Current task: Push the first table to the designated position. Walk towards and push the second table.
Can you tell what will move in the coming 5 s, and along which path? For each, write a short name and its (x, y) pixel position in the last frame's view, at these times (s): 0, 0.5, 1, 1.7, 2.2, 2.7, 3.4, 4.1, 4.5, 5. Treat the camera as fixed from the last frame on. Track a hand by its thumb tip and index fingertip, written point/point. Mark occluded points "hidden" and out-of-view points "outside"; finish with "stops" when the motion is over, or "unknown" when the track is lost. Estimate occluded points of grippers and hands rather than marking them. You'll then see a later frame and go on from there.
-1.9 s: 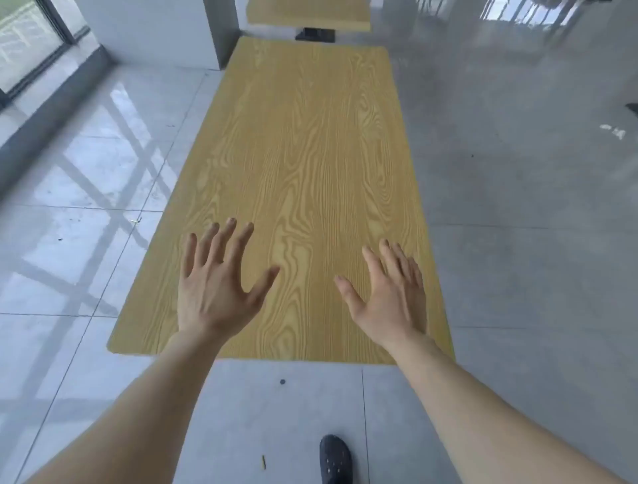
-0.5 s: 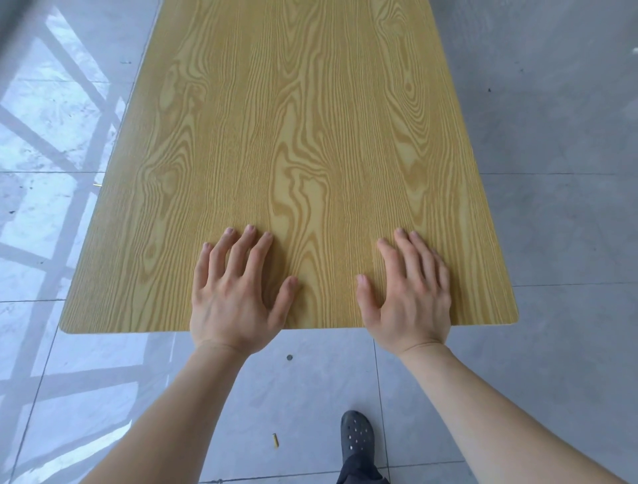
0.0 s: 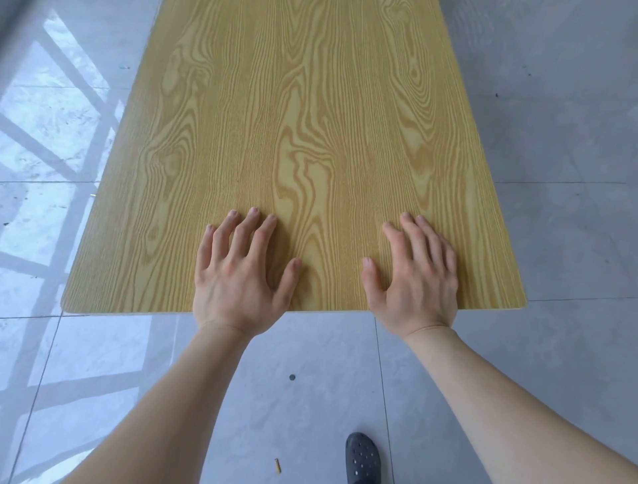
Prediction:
wood-grain table with black base: (297, 120) (298, 92) (297, 90) (295, 103) (276, 72) stops
left hand: (293, 260)/(266, 221) (298, 201)/(272, 170) (300, 198)/(274, 167) (301, 199)/(274, 167) (395, 127)/(367, 104) outside outside outside outside outside
right hand: (372, 258)/(393, 227) (369, 200)/(388, 174) (372, 195)/(389, 171) (372, 198)/(389, 172) (447, 140)/(449, 127) outside outside outside outside outside

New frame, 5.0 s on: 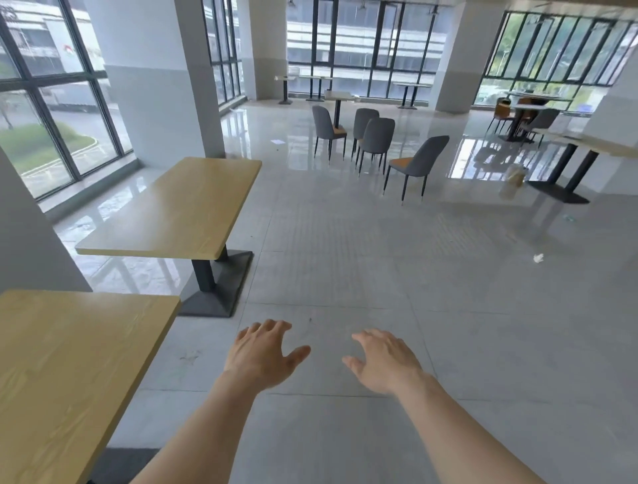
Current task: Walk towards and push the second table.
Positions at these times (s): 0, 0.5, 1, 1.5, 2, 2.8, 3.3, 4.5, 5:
wood-grain table with black base: (184, 203) (184, 203) (184, 203) (184, 203) (184, 203) (184, 203) (184, 203) (203, 217) (200, 221)
left hand: (309, 345)/(290, 321) (314, 206)/(301, 201) (306, 160)/(298, 159) (305, 140)/(298, 140) (286, 123)/(279, 124) (229, 119)/(221, 122) (218, 134)/(213, 140) (234, 165)/(237, 169) (233, 167)/(237, 172)
right hand: (345, 356)/(356, 332) (333, 213)/(339, 208) (321, 166)/(326, 164) (317, 143)/(321, 144) (296, 125)/(298, 125) (236, 117)/(233, 118) (212, 131)/(204, 134) (220, 165)/(212, 167) (219, 168)/(210, 170)

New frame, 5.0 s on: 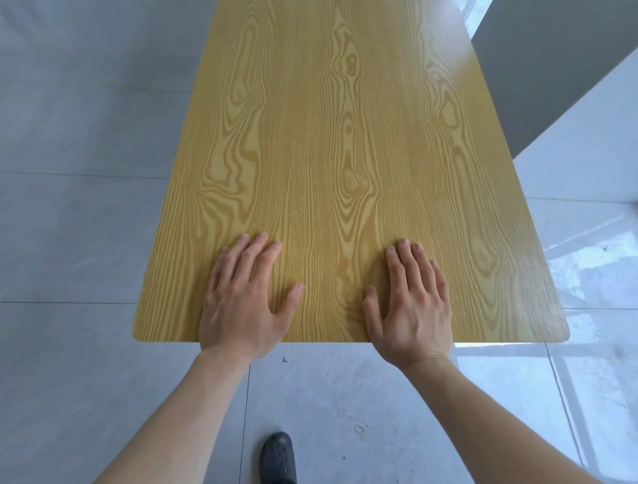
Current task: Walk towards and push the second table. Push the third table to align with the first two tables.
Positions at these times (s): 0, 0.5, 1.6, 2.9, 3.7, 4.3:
wood-grain table with black base: (347, 140) (341, 103) (338, 69) (374, 70) stops
left hand: (297, 282)/(274, 243) (294, 221)/(274, 191) (296, 173)/(277, 147) outside outside outside
right hand: (374, 287)/(400, 251) (365, 229)/(388, 200) (362, 181)/(383, 156) (47, 5)/outside outside outside

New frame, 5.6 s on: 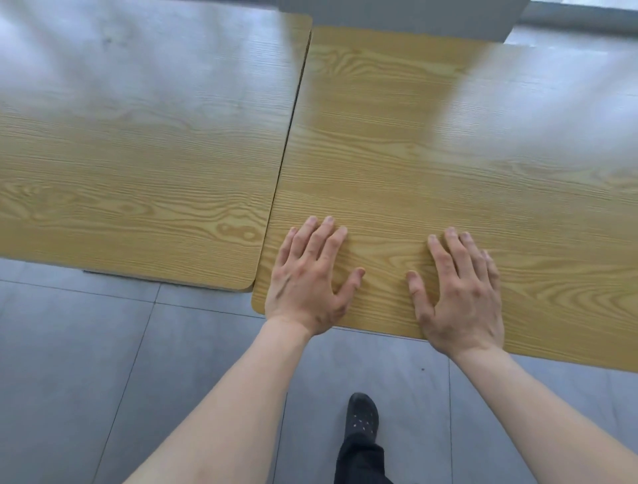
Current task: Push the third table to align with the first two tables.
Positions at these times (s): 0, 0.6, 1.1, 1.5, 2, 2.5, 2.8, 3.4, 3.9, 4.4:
wood-grain table with black base: (488, 190) (487, 186) (504, 217) (504, 217) (504, 217) (474, 214) (467, 207) (467, 194) (504, 182) (504, 182)
left hand: (358, 266)/(341, 227) (362, 243)/(348, 207) (382, 154)/(361, 124) (372, 43)/(359, 24) (402, 21)/(390, 5) (401, 28)/(374, 39) (390, 28)/(365, 41) (387, 26)/(366, 38) (355, 36)/(347, 23) (356, 136)/(344, 107)
right hand: (417, 272)/(437, 240) (416, 251)/(441, 222) (462, 172)/(473, 157) (445, 60)/(464, 52) (431, 18)/(451, 19) (415, 27)/(437, 52) (403, 24)/(426, 50) (409, 24)/(428, 49) (395, 50)/(417, 40) (395, 144)/(416, 133)

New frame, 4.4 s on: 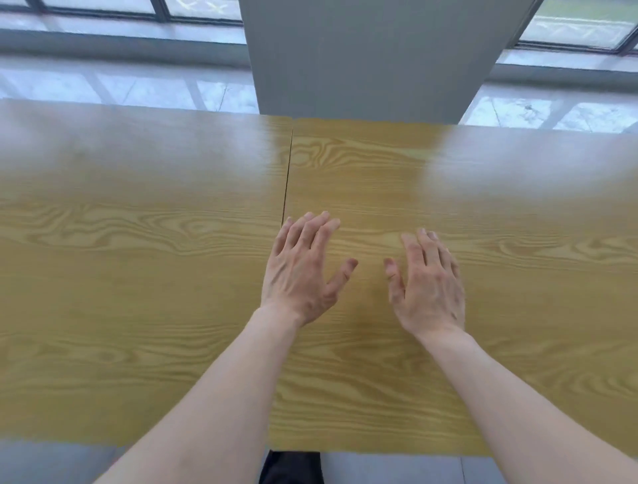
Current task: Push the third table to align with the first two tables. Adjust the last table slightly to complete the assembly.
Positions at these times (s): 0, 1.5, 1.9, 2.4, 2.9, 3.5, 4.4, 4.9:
left hand: (353, 258)/(337, 223) (356, 383)/(358, 340) (365, 386)/(360, 338) (345, 385)/(333, 324) (302, 390)/(287, 311) outside/(217, 452) unknown
right hand: (392, 259)/(409, 239) (379, 389)/(430, 339) (380, 387)/(429, 338) (394, 392)/(419, 341) (387, 409)/(421, 342) outside/(442, 460) unknown

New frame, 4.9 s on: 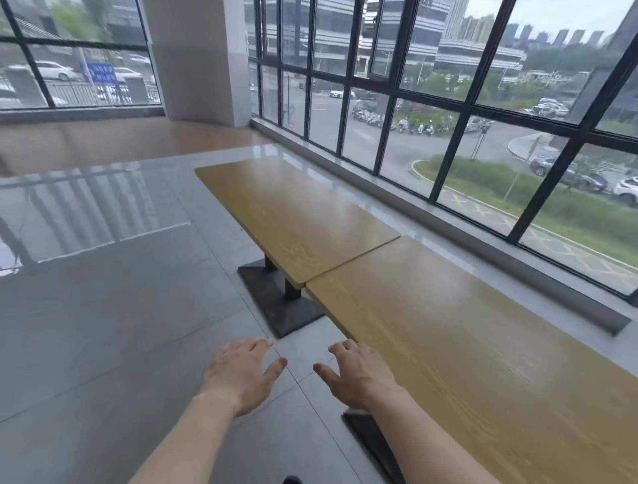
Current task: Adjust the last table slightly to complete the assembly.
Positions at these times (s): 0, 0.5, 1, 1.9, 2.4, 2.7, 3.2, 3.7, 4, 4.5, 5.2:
wood-grain table with black base: (294, 213) (294, 213) (294, 213) (307, 230) (313, 231) (307, 231) (307, 231) (307, 231) (307, 231) (323, 248) (324, 247)
left hand: (284, 353)/(272, 334) (256, 241)/(253, 237) (267, 230)/(278, 232) (288, 246)/(298, 241) (292, 244)/(301, 239) (291, 243)/(301, 239) (325, 212)/(331, 211) (364, 206)/(367, 203) (381, 213)/(383, 210) (382, 216)/(371, 220) (384, 218)/(373, 222)
right hand: (315, 363)/(331, 347) (281, 255)/(293, 262) (289, 249)/(301, 255) (298, 256)/(313, 258) (302, 255)/(317, 256) (302, 252)/(316, 256) (334, 226)/(346, 234) (373, 213)/(385, 216) (384, 216)/(396, 221) (385, 218)/(390, 229) (387, 220)/(391, 231)

